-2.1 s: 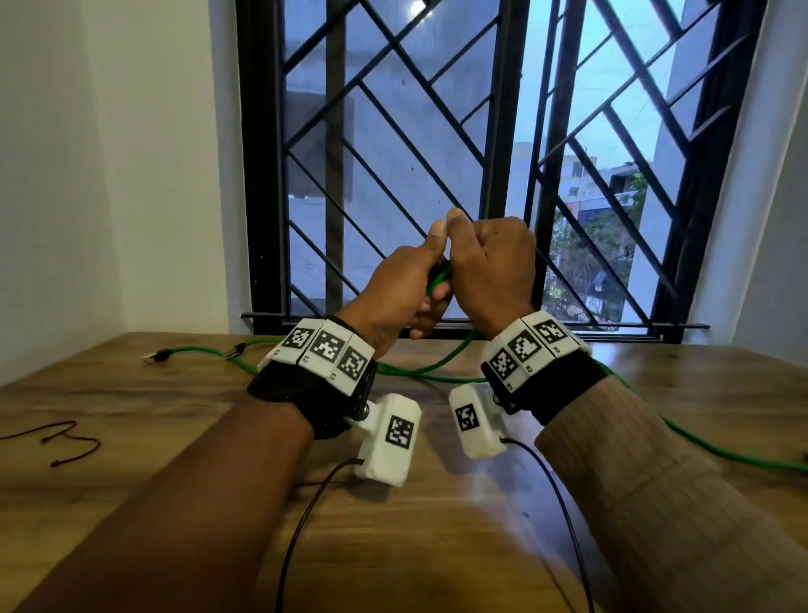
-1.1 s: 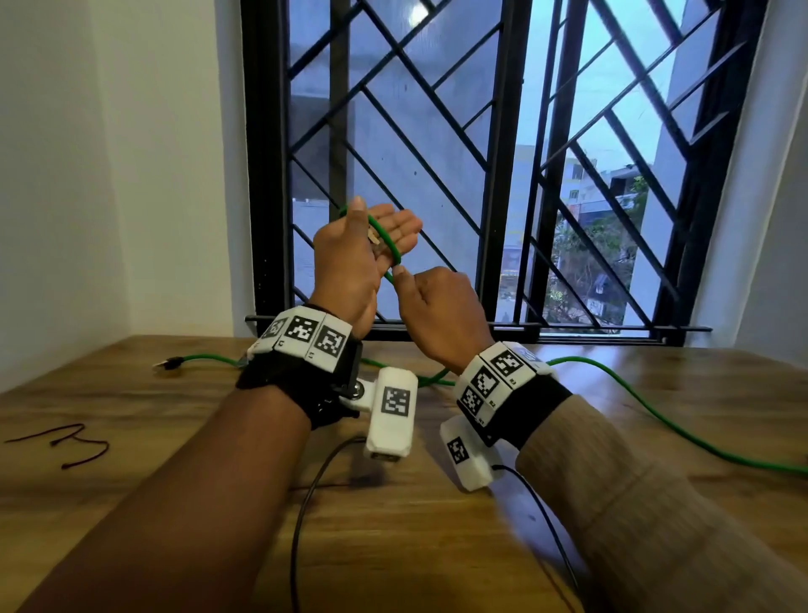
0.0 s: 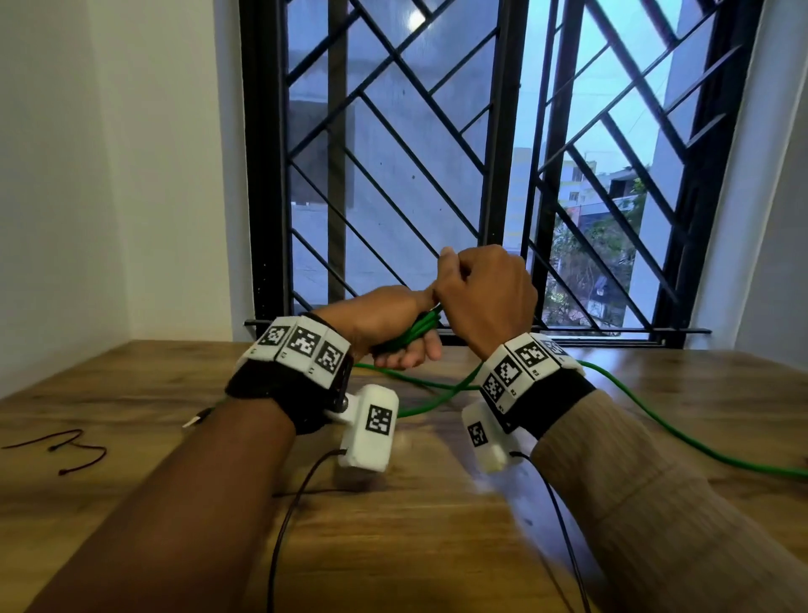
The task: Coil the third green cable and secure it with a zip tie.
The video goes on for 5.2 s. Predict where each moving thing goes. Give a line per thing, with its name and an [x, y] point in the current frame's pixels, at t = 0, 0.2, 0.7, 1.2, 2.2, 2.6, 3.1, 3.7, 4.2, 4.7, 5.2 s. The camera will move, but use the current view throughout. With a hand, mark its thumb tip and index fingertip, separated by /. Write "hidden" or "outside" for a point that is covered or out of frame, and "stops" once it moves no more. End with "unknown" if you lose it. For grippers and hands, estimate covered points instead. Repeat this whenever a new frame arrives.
green cable: [414, 330] [427, 302] [399, 263] [363, 249] [410, 313] [422, 308] [410, 328] [419, 296] [422, 291] [414, 280] [403, 263]
left hand: [440, 279]/[432, 353] [445, 255]/[423, 316] [391, 213]/[427, 241] [341, 215]/[366, 218] [416, 247]/[414, 341] [439, 235]/[423, 328] [432, 237]/[420, 347] [389, 211]/[440, 299] [394, 211]/[452, 285] [401, 224]/[433, 250] [393, 206]/[388, 212]
right hand: [448, 245]/[459, 295] [460, 230]/[470, 291] [443, 251]/[458, 306] [411, 274]/[434, 309] [431, 248]/[441, 288] [459, 238]/[462, 275] [449, 249]/[453, 286] [460, 241]/[461, 287] [462, 243]/[459, 288] [442, 260]/[441, 287] [401, 301]/[411, 303]

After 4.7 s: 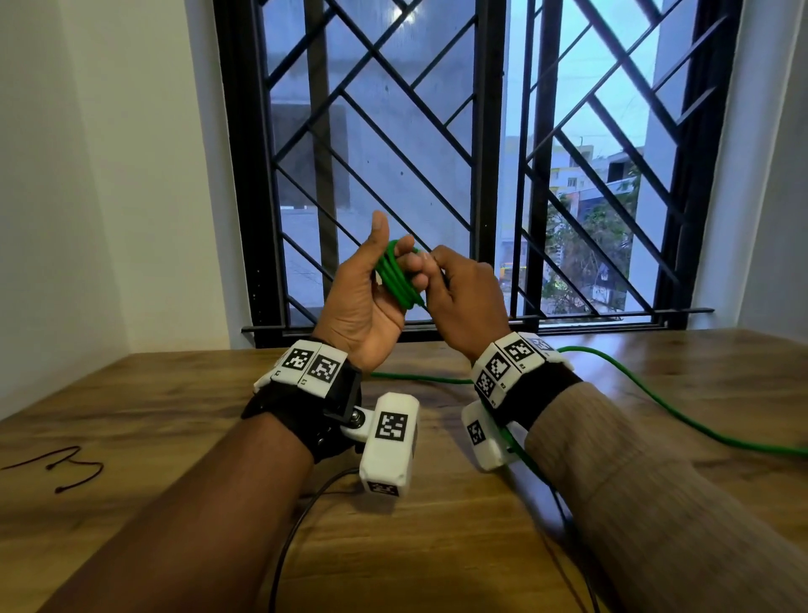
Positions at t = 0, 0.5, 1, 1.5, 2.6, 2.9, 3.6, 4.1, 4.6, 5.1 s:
green cable: [398, 277] [386, 261] [276, 261] [346, 251] [371, 265] [342, 260] [374, 277] [386, 300] stops
left hand: [379, 221]/[414, 246] [366, 204]/[368, 210] [289, 249]/[310, 249] [353, 241]/[362, 270] [341, 221]/[378, 234] [347, 230]/[372, 248] [387, 243]/[400, 297] [395, 265]/[391, 319] [366, 243]/[388, 316] [376, 251]/[388, 316]
right hand: [426, 255]/[428, 283] [389, 299]/[399, 301] [398, 293]/[391, 303] [385, 220]/[397, 236] [387, 290]/[389, 295] [375, 301]/[378, 305] [375, 295]/[386, 270] [365, 311]/[384, 283] [362, 320]/[369, 286] [363, 319]/[370, 288]

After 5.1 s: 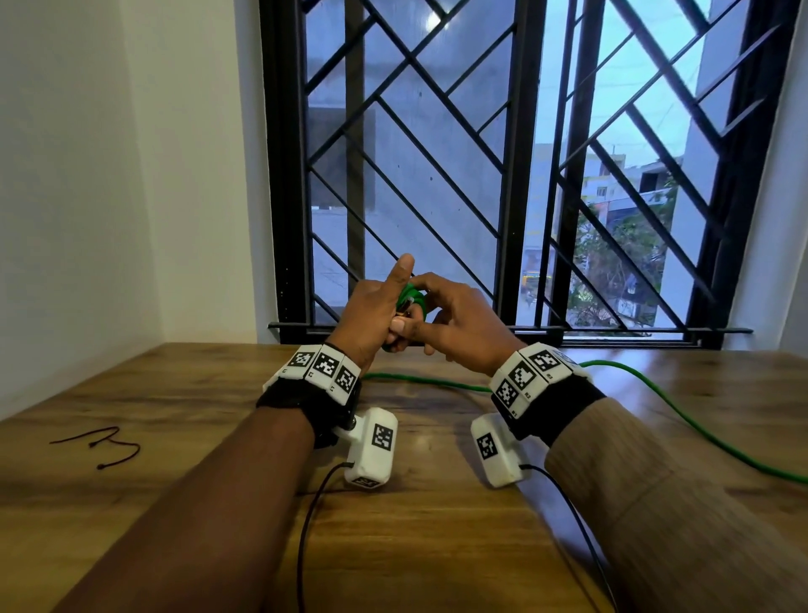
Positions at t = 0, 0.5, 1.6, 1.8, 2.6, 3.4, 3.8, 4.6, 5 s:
green cable: [412, 300] [413, 307] [407, 314] [408, 319] [413, 305] [412, 317] [416, 303] [425, 299] [431, 305]
left hand: [408, 255]/[417, 319] [413, 262]/[418, 322] [370, 248]/[392, 297] [377, 246]/[398, 297] [393, 241]/[418, 277] [382, 247]/[399, 292] [393, 262]/[405, 278] [386, 248]/[396, 285] [403, 256]/[409, 296]
right hand: [392, 321]/[399, 291] [392, 326]/[403, 300] [389, 308]/[417, 321] [395, 296]/[414, 318] [421, 268]/[423, 302] [399, 263]/[401, 308] [428, 264]/[416, 304] [434, 261]/[415, 302] [431, 258]/[427, 306]

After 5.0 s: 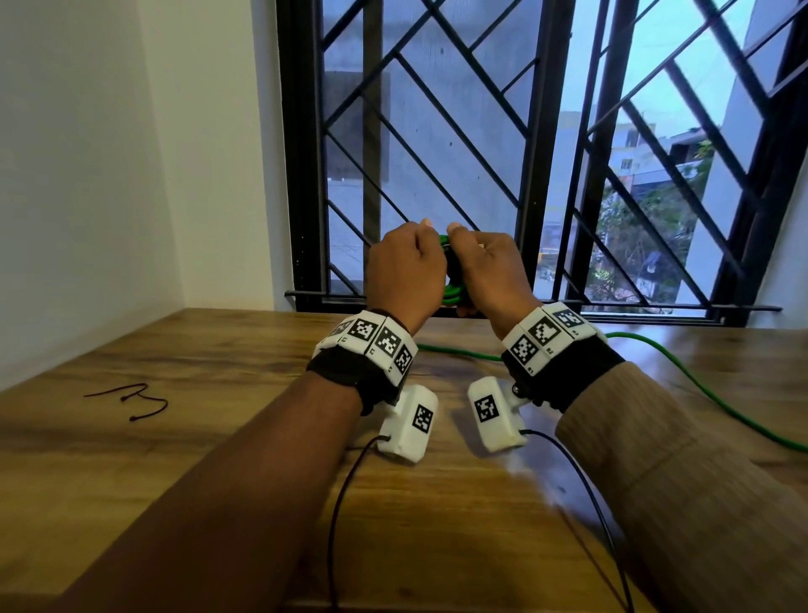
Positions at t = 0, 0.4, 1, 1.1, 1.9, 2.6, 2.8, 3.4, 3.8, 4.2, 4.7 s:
green cable: [451, 270] [449, 266] [451, 291] [445, 284] [307, 229] [61, 230] [101, 233] [358, 263] [381, 279] [381, 281] [383, 252]
black zip tie: [158, 404] [158, 404] [158, 404] [158, 404] [158, 404] [158, 404] [167, 420] [396, 245] [388, 267] hidden hidden
left hand: [423, 220]/[429, 261] [428, 214]/[429, 267] [435, 222]/[426, 267] [423, 218]/[419, 261] [261, 164]/[271, 207] outside/[10, 212] [30, 155]/[47, 225] [331, 209]/[329, 248] [365, 212]/[358, 253] [365, 218]/[361, 263] [370, 229]/[373, 249]
right hand: [453, 223]/[447, 271] [458, 237]/[447, 278] [456, 240]/[459, 298] [453, 240]/[458, 293] [268, 131]/[331, 166] [164, 425]/[146, 413] [160, 420]/[167, 400] [395, 244]/[396, 246] [387, 268]/[385, 268] [388, 270]/[386, 261] [400, 266]/[385, 243]

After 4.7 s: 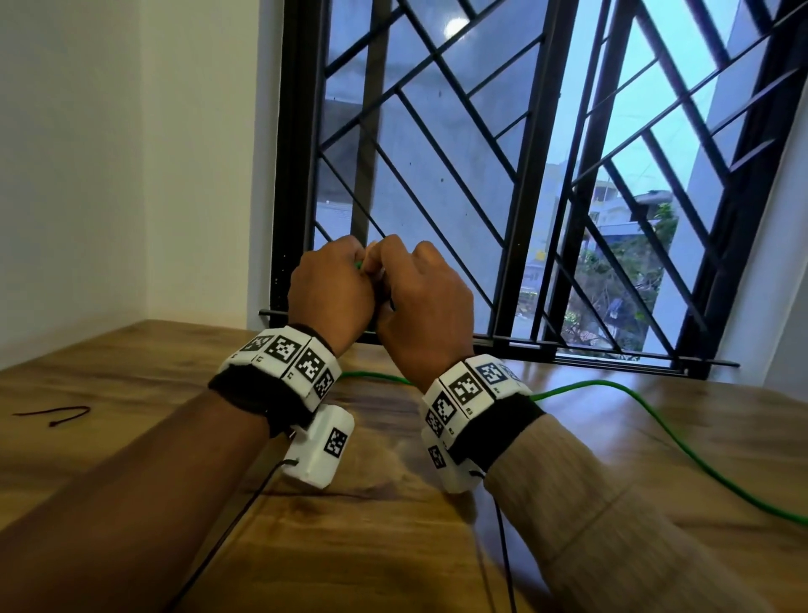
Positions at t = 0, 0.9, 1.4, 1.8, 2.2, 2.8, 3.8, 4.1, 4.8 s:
green cable: [374, 281] [374, 296] [370, 297] [356, 287] [355, 295] [377, 298] [386, 303] [389, 304] [390, 295]
left hand: [362, 256]/[363, 277] [368, 278]/[374, 304] [360, 266]/[367, 296] [354, 249]/[353, 288] [351, 242]/[364, 270] [362, 241]/[365, 240] [371, 241]/[370, 217] [376, 244]/[376, 220] [394, 247]/[394, 256]
right hand: [390, 297]/[378, 272] [388, 312]/[380, 275] [377, 299]/[370, 270] [369, 287]/[366, 281] [364, 283]/[355, 268] [374, 266]/[383, 259] [378, 266]/[384, 252] [394, 266]/[389, 264] [401, 261]/[389, 264]

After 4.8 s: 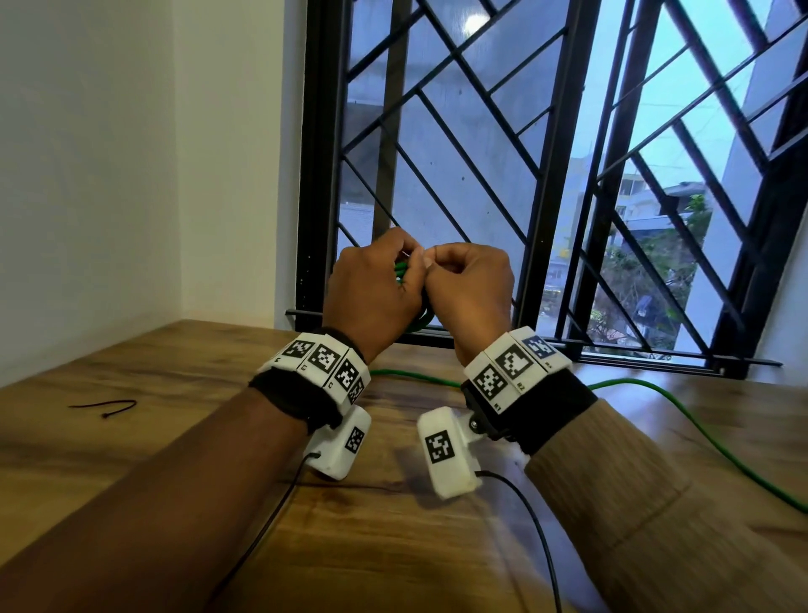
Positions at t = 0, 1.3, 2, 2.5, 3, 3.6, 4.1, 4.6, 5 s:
green cable: [415, 293] [426, 303] [413, 296] [406, 290] [402, 288] [393, 300] stops
left hand: [420, 246]/[419, 255] [424, 263]/[428, 274] [408, 252]/[413, 255] [402, 249]/[409, 246] [397, 253]/[404, 248] [387, 258]/[397, 249] [397, 256]/[402, 253] [390, 252]/[395, 249] [399, 252]/[405, 247]
right hand: [426, 260]/[414, 263] [437, 262]/[428, 264] [418, 249]/[422, 245] [411, 243]/[424, 243] [412, 249]/[406, 242] [398, 257]/[397, 245] [404, 265]/[399, 255] [394, 265]/[390, 263] [398, 267]/[396, 257]

